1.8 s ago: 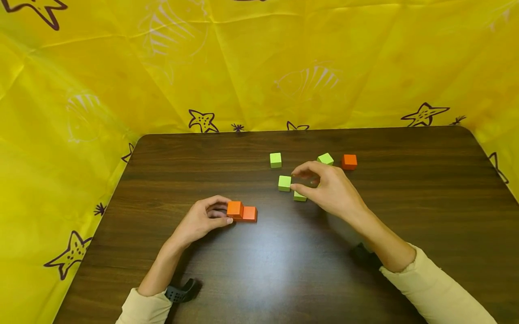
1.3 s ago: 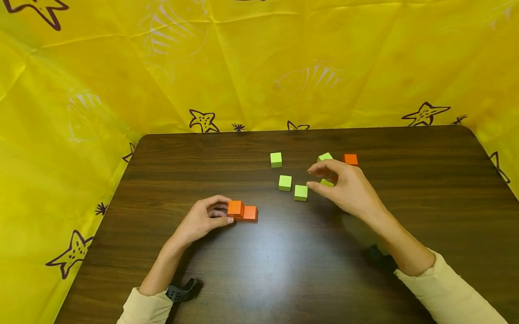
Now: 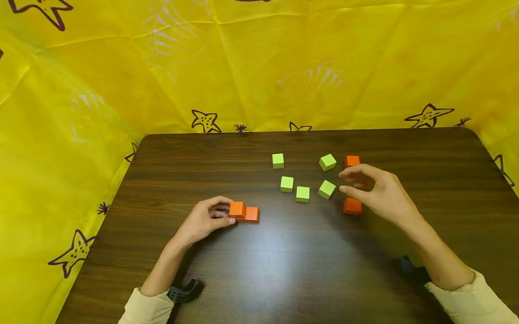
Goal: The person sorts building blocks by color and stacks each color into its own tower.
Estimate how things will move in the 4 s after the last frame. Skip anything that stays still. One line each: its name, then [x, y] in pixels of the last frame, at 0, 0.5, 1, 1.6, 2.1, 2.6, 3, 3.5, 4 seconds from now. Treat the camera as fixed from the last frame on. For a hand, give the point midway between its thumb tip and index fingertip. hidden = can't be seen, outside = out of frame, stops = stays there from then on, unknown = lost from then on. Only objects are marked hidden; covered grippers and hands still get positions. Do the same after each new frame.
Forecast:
right hand: [340, 184] [349, 187] [353, 192] [351, 197] [351, 204] [351, 208] [351, 207] [349, 202] [347, 198]

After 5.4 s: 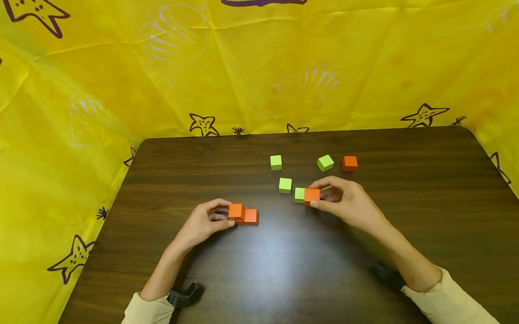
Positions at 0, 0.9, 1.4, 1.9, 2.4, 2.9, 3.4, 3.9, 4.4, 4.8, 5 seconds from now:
orange cube block: [312, 196] [285, 197] [271, 199] [263, 200] [257, 201] [254, 205] [250, 208] stops
right hand: [309, 199] [281, 199] [267, 201] [259, 203] [253, 204] [250, 207] [246, 210] [244, 213] stops

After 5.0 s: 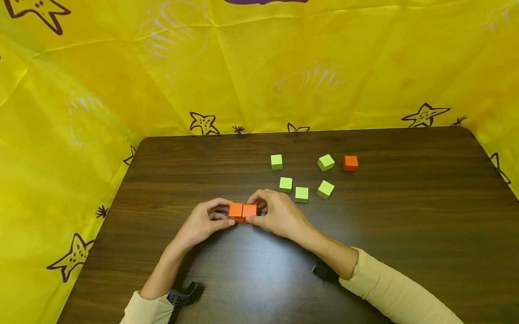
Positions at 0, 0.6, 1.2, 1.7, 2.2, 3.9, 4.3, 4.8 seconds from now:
right hand: [245, 214] [252, 200] [270, 182] [284, 175] [303, 165] [346, 152] [348, 155] [348, 158]

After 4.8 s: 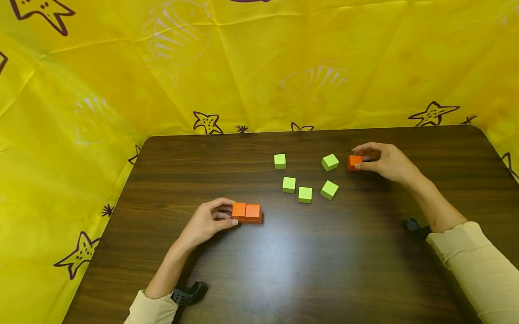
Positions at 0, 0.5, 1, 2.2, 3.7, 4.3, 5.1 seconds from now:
orange cube block: [354, 163] [355, 162] [356, 159] [341, 158] [291, 177] [270, 186] [253, 197]
right hand: [353, 158] [353, 160] [354, 156] [338, 157] [287, 178] [264, 189] [248, 200]

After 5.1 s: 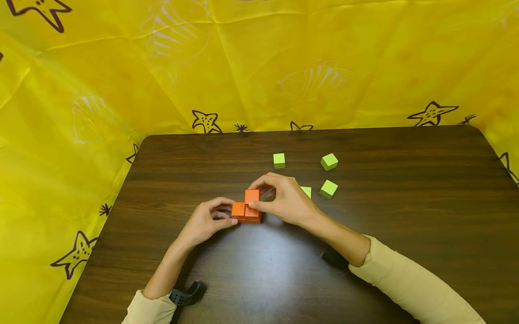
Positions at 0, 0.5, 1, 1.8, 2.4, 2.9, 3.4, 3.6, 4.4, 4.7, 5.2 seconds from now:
orange cube block: [252, 197] [245, 202] stops
left hand: [233, 215] [233, 215] [233, 215] [233, 215] [233, 209] [235, 201] [251, 193] [258, 191] [293, 189] [303, 190] [308, 190]
right hand: [247, 200] [240, 206] [238, 209] [237, 209] [250, 196] [265, 190] [288, 182] [295, 179] [320, 178] [322, 179] [320, 184]

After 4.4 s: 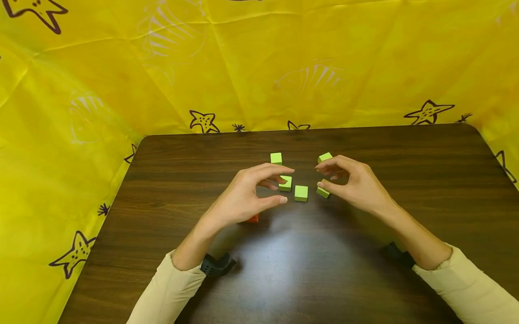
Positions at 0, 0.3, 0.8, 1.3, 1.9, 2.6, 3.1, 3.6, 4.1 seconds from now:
left hand: [288, 188] [299, 189] [303, 189] [306, 191] [303, 192] stops
right hand: [316, 177] [318, 178] [316, 183] [314, 185] [313, 186] [311, 187] [309, 191] [311, 195] [311, 195]

